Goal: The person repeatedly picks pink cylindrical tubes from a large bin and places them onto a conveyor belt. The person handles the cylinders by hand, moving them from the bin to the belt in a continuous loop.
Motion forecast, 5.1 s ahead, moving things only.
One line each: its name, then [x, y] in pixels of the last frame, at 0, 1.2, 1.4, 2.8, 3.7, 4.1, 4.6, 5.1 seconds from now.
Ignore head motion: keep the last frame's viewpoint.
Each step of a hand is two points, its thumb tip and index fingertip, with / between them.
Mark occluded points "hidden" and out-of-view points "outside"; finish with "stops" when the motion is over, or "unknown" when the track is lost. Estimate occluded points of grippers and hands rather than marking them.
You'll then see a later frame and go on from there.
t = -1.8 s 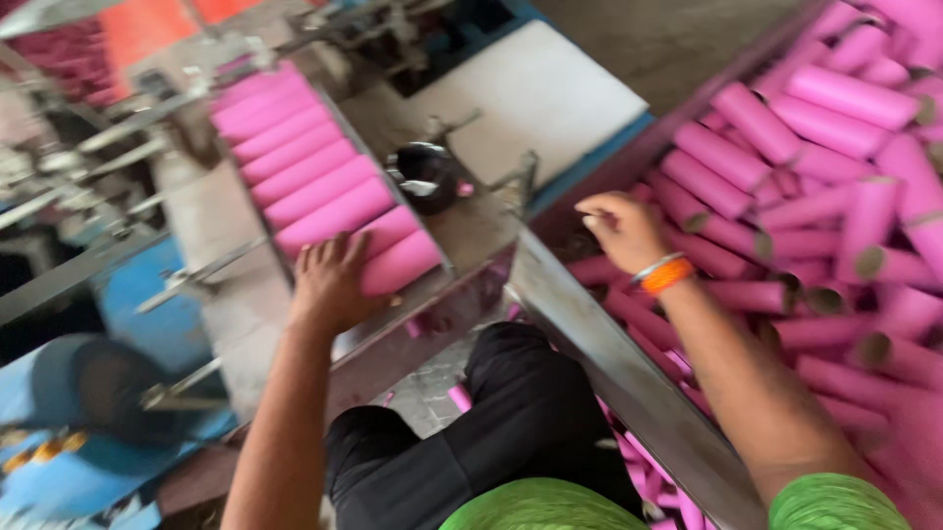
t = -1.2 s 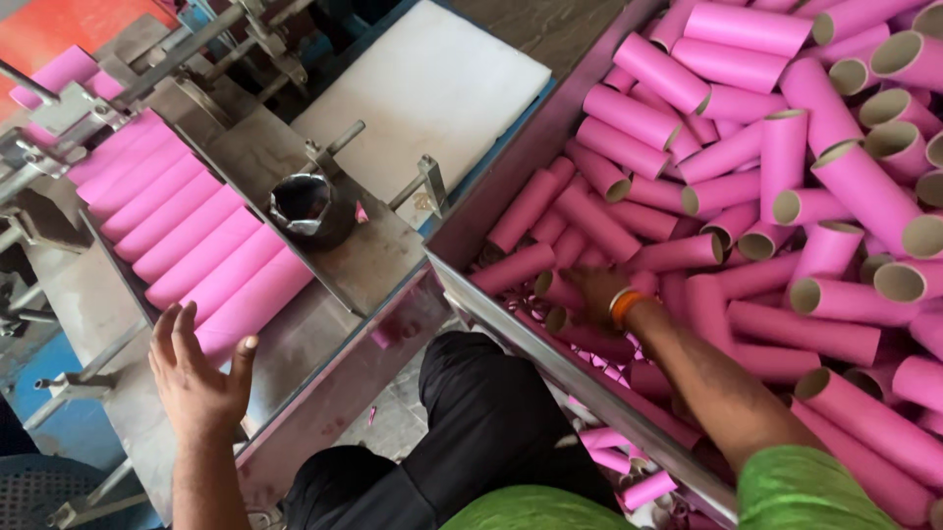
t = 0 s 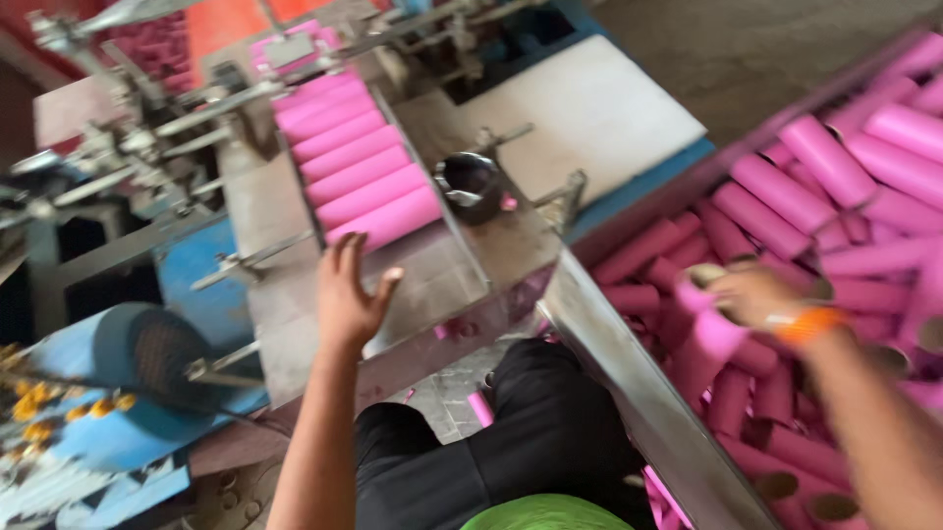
pink cardboard tube: [684, 312] [354, 175] stops
pink cardboard tube: [704, 356] [365, 198] stops
pink cardboard tube: hidden [682, 285] [682, 285] [409, 248] [372, 209] stops
pink cardboard tube: hidden [709, 328] [709, 328] [429, 279] [363, 196] stops
pink cardboard tube: hidden hidden hidden hidden hidden hidden [640, 279] [556, 265]
pink cardboard tube: hidden hidden hidden hidden hidden hidden [645, 306] [565, 294]
left hand: [398, 271]/[361, 234] [409, 281]/[361, 221] [396, 271]/[343, 232] [426, 314]/[385, 229] [390, 283]/[347, 233] [388, 281]/[347, 240] [394, 273]/[354, 235] [375, 264]/[373, 264]
right hand: [710, 301]/[705, 301] [745, 331]/[779, 316] [725, 326]/[751, 315] [443, 236]/[444, 216] [672, 315]/[684, 292] [653, 236]/[662, 206] [677, 271]/[689, 250] unknown

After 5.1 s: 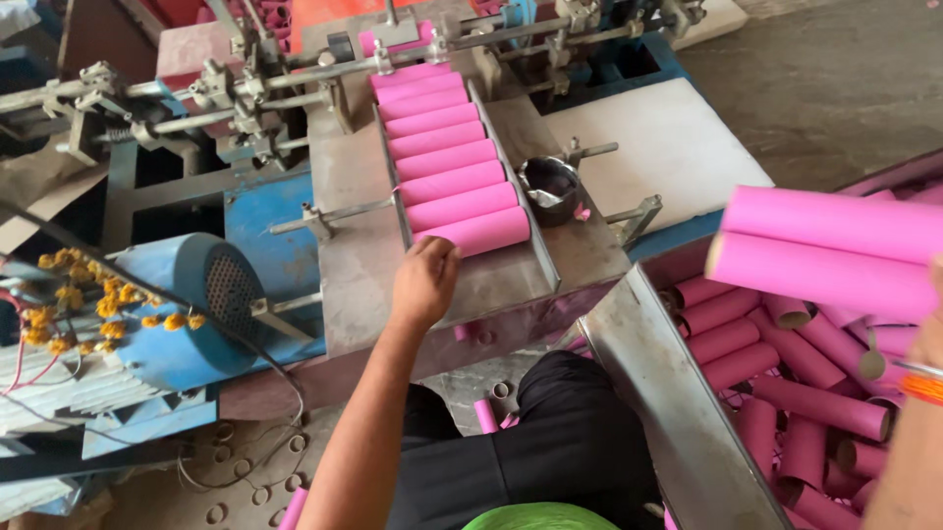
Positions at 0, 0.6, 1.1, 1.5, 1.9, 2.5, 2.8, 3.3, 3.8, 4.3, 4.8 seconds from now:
pink cardboard tube: [615, 292] [491, 238] [467, 243] [474, 192] stops
pink cardboard tube: [618, 322] [499, 272] [472, 281] [478, 225] stops
pink cardboard tube: hidden hidden hidden hidden hidden hidden hidden [628, 186] [488, 232] [468, 204] [468, 204]
pink cardboard tube: hidden hidden hidden hidden hidden hidden hidden [646, 234] [497, 262] [478, 232] [478, 232]
left hand: [456, 251]/[452, 251] [489, 306]/[465, 219] [477, 292]/[463, 215] [462, 255]/[427, 206] [459, 252]/[429, 210] [457, 244]/[431, 205] [440, 257]/[417, 221] [466, 326]/[423, 257] [468, 305]/[452, 222] [449, 252]/[417, 200] [404, 257]/[358, 217]

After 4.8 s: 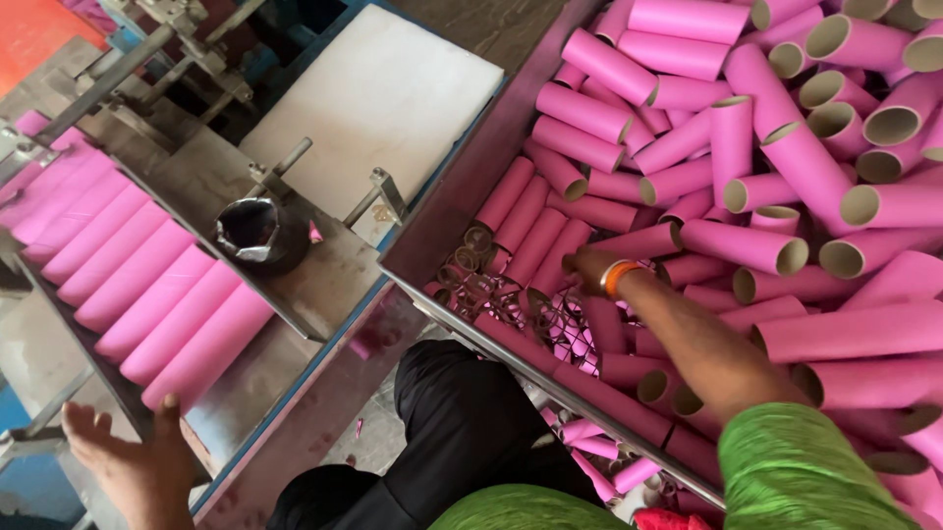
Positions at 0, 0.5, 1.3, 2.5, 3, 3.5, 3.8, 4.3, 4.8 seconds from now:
pink cardboard tube: [634, 244] [614, 242] [272, 306] [163, 296] stops
pink cardboard tube: hidden [605, 280] [319, 334] [213, 326] stops
pink cardboard tube: hidden hidden hidden hidden hidden hidden [528, 167] [158, 383] [148, 374]
pink cardboard tube: hidden hidden hidden hidden [674, 259] [689, 297] [556, 222] [169, 436] [167, 413]
left hand: [176, 402]/[72, 414] [179, 401]/[76, 410] [256, 416]/[147, 368] unknown
right hand: [580, 287]/[577, 270] [642, 237]/[647, 206] [307, 281]/[297, 254] [732, 219]/[763, 178] [701, 208]/[711, 206] [701, 222]/[703, 219] [611, 156]/[613, 136] [254, 296]/[245, 281] [489, 242]/[491, 221]

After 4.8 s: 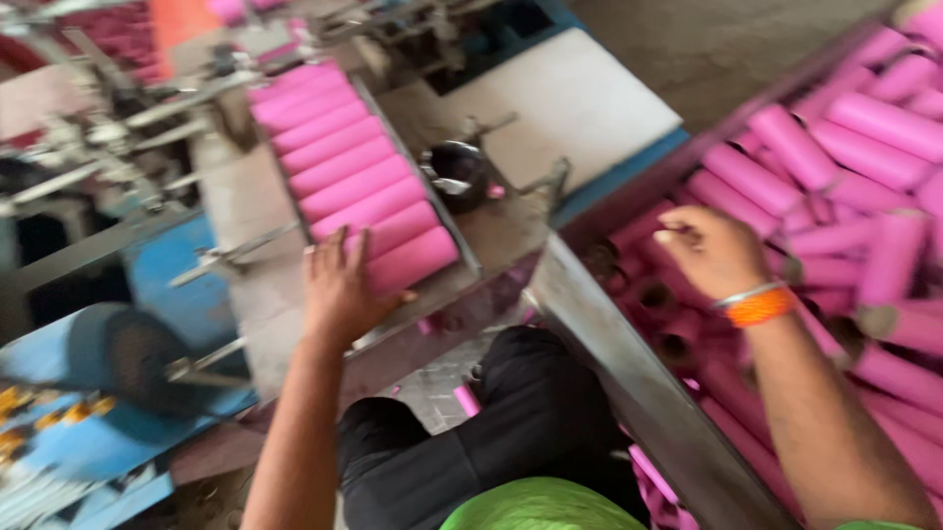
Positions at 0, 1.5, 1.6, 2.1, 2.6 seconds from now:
pink cardboard tube: [386, 233] [346, 215] stops
pink cardboard tube: [407, 262] [361, 244] stops
pink cardboard tube: hidden hidden [661, 161] [463, 218] [404, 244]
pink cardboard tube: hidden hidden [678, 222] [483, 251] [421, 275]
left hand: [411, 298]/[362, 225] [395, 270]/[343, 230] [392, 268]/[344, 231] [390, 270]/[348, 224] [417, 317]/[382, 233]

